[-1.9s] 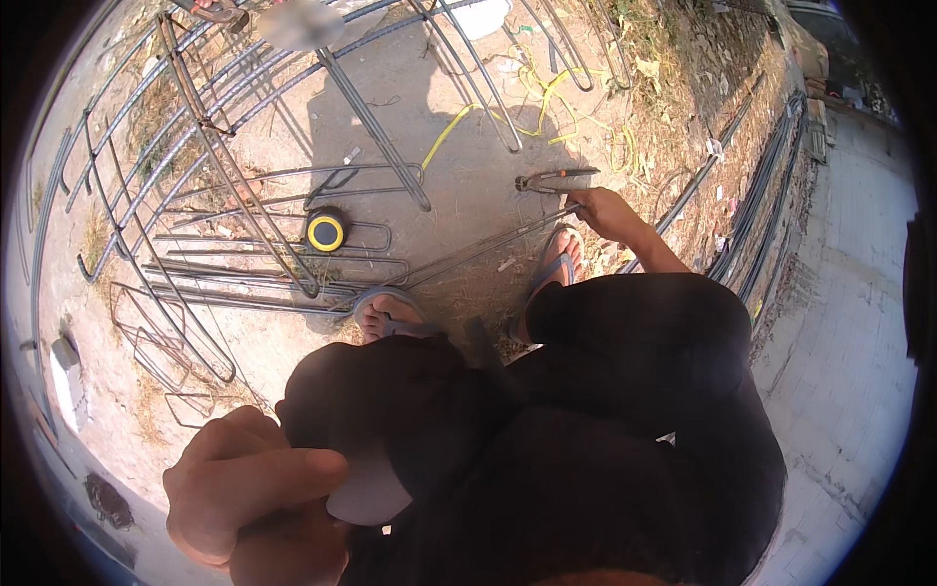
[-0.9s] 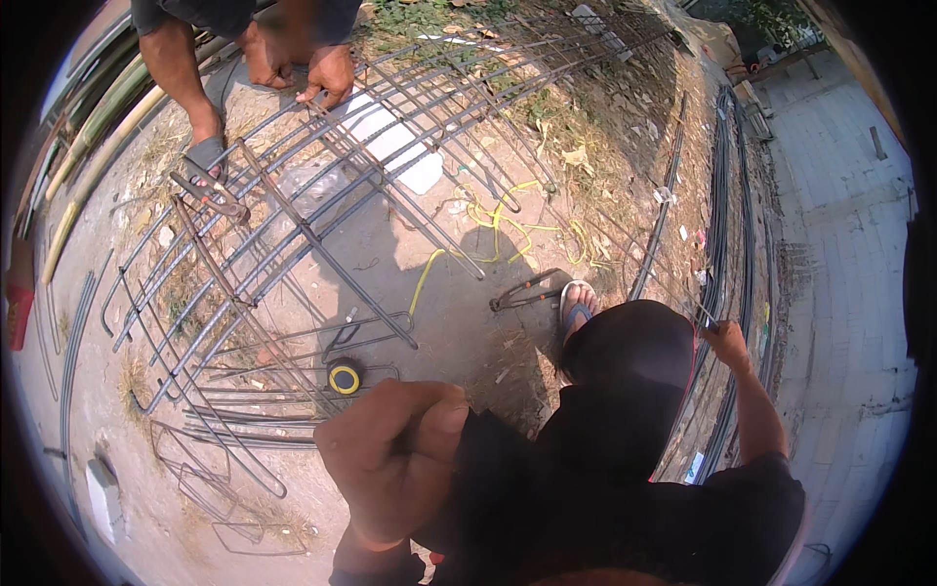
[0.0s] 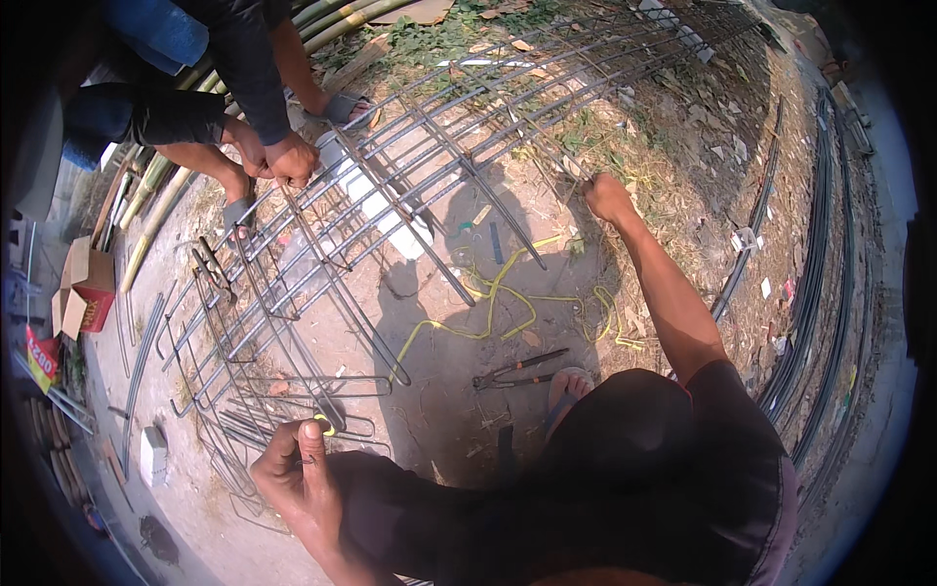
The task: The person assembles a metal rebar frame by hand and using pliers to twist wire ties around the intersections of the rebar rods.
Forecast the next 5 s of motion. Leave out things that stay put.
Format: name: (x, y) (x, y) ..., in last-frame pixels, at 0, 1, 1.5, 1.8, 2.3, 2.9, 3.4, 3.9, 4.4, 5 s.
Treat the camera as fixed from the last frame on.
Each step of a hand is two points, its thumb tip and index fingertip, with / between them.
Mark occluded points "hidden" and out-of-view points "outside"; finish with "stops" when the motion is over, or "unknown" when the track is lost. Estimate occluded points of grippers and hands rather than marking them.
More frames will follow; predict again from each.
thin metal tie wire: (571, 176) (581, 178) (520, 194) (481, 224) (544, 245) hidden hidden (335, 269) (314, 314) (305, 297)
left hand: (312, 421)/(324, 432) (301, 353)/(309, 376) outside/(497, 54) (262, 76)/(385, 65) (310, 60)/(498, 64) unknown
right hand: (583, 185)/(596, 192) (590, 171)/(589, 171) (544, 263)/(528, 162) (529, 312)/(500, 271) (592, 333)/(605, 260) (695, 211)/(649, 120) (465, 176)/(454, 171) (448, 232)/(420, 214) (341, 319)/(337, 312) (320, 295)/(310, 289)

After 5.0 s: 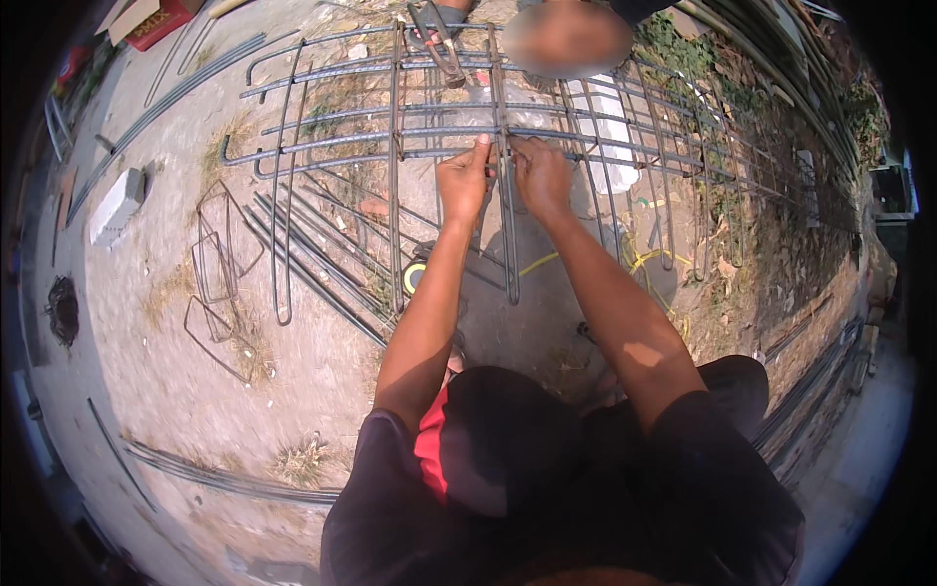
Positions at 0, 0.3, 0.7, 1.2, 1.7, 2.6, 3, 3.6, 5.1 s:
thin metal tie wire: (499, 142) (499, 142) (489, 149) (490, 150) (489, 151) (479, 147) (473, 147) (491, 156) (489, 148)
left hand: (491, 143)/(494, 154) (486, 144)/(483, 156) (480, 157)/(475, 149) (479, 153)/(485, 153) (481, 149)/(482, 155) (480, 146)/(473, 152) (476, 146)/(475, 153) (485, 149)/(488, 151) (481, 145)/(482, 143)
right hand: (520, 153)/(509, 139) (518, 155)/(506, 141) (506, 150)/(499, 140) (506, 157)/(504, 142) (505, 171)/(505, 151) (493, 151)/(494, 158) (484, 156)/(496, 147) (501, 158)/(493, 165) (508, 142)/(509, 138)

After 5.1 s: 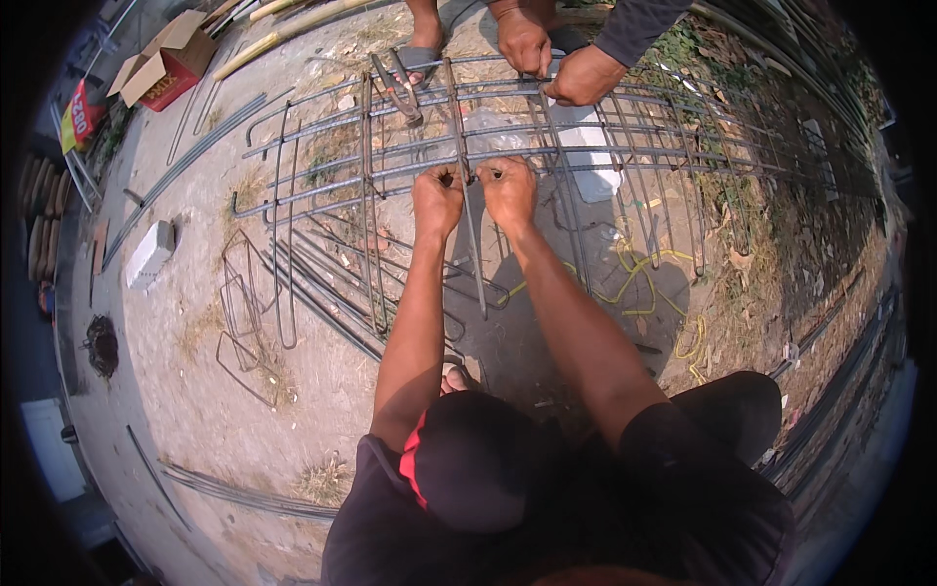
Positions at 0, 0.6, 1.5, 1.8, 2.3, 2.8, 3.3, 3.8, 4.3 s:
thin metal tie wire: (470, 176) (478, 174) (470, 168) (471, 181) (480, 180) (488, 174) (498, 235) (358, 137) (633, 69)
left hand: (462, 174)/(464, 172) (474, 178)/(470, 177) (461, 173)/(468, 170) (458, 174)/(461, 173) (464, 181)/(467, 183) (462, 183)/(465, 176) (448, 244)/(452, 237) (308, 130)/(381, 109) (602, 58)/(567, 67)
right hand: (486, 168)/(488, 164) (487, 171)/(488, 167) (482, 175)/(479, 164) (490, 193)/(485, 181) (488, 179)/(486, 179) (502, 168)/(495, 166) (549, 246)/(543, 240) (445, 144)/(407, 118) (698, 98)/(671, 88)

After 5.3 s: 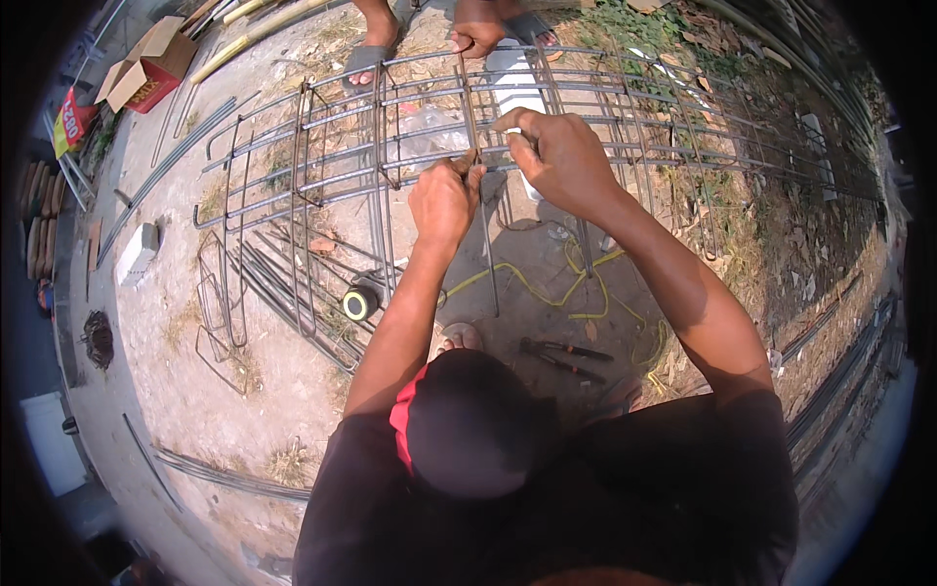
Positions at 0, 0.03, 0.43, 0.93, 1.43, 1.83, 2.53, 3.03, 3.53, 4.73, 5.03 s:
thin metal tie wire: (488, 146) (486, 147) (487, 162) (475, 165) (471, 160) (485, 158) hidden hidden (482, 173) (489, 160) (475, 165)
left hand: (484, 172)/(470, 156) (484, 173)/(470, 156) (482, 170)/(452, 144) (474, 177)/(449, 155) (461, 136)/(459, 149) (485, 138)/(476, 154) (503, 288)/(503, 287) (500, 323)/(503, 316) (498, 326)/(498, 320) (469, 154)/(477, 150) (466, 160)/(470, 155)
right hand: (517, 141)/(509, 128) (507, 142)/(499, 128) (497, 161)/(487, 148) (488, 178)/(484, 168) (490, 177)/(482, 162) (503, 173)/(494, 157) (488, 180)/(485, 168) (480, 180)/(487, 166) (474, 184)/(483, 167) (483, 176)/(488, 169) (480, 176)/(484, 170)

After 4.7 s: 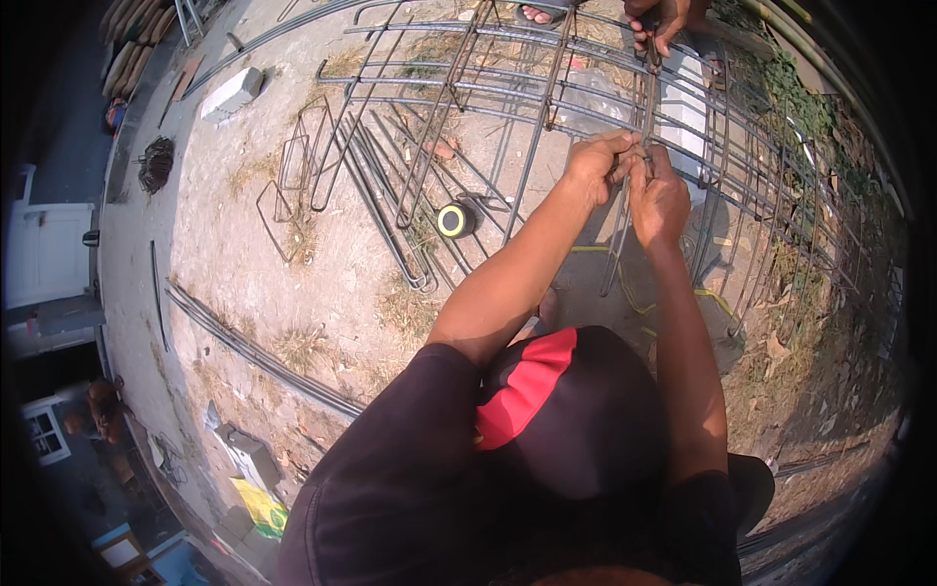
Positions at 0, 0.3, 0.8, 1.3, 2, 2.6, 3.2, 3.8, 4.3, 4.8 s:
thin metal tie wire: (644, 148) (630, 146) (619, 146) (617, 151) (630, 133) (632, 136) (635, 133) (642, 148) (642, 148) (635, 151)
left hand: (626, 133)/(633, 133) (620, 137)/(624, 135) (605, 134)/(611, 131) (607, 136)/(604, 141) (619, 121)/(614, 118) (636, 122)/(628, 117) stops
right hand: (635, 160)/(642, 155) (634, 158)/(639, 154) (625, 158)/(627, 157) (621, 156)/(644, 133) (630, 154)/(643, 144) (632, 143)/(629, 145) (644, 126)/(650, 119) (649, 167)/(660, 147) (630, 179)/(641, 156) (629, 183)/(632, 187)

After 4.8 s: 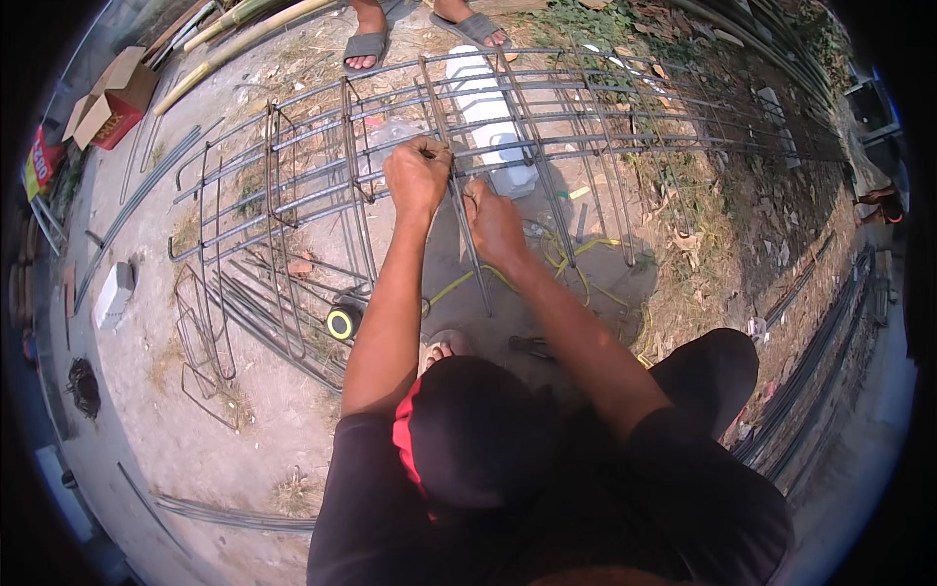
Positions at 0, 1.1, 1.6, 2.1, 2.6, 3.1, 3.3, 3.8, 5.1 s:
black pincer pliers with orange-marked handles: (531, 347) (531, 347) (531, 347) (531, 347) (567, 349) (642, 238) (527, 145) (464, 121) (477, 119)
thin metal tie wire: (458, 171) (447, 137) (451, 151) (451, 155) (452, 173) (452, 173) (452, 173) (452, 173) (467, 149)
left hand: (446, 150)/(440, 150) (453, 146)/(440, 143) (458, 151)/(450, 152) (448, 142)/(430, 143) (450, 204)/(414, 202) (486, 212)/(475, 203) (496, 208)/(476, 196) (501, 211)/(471, 205) (506, 219)/(476, 210)
right hand: (469, 201)/(475, 202) (457, 118)/(450, 115) (448, 134)/(462, 144) (651, 291)/(657, 290) (585, 369)/(587, 350) (716, 246)/(698, 239) (603, 127)/(591, 116) (524, 90)/(511, 75) (526, 99)/(533, 84)

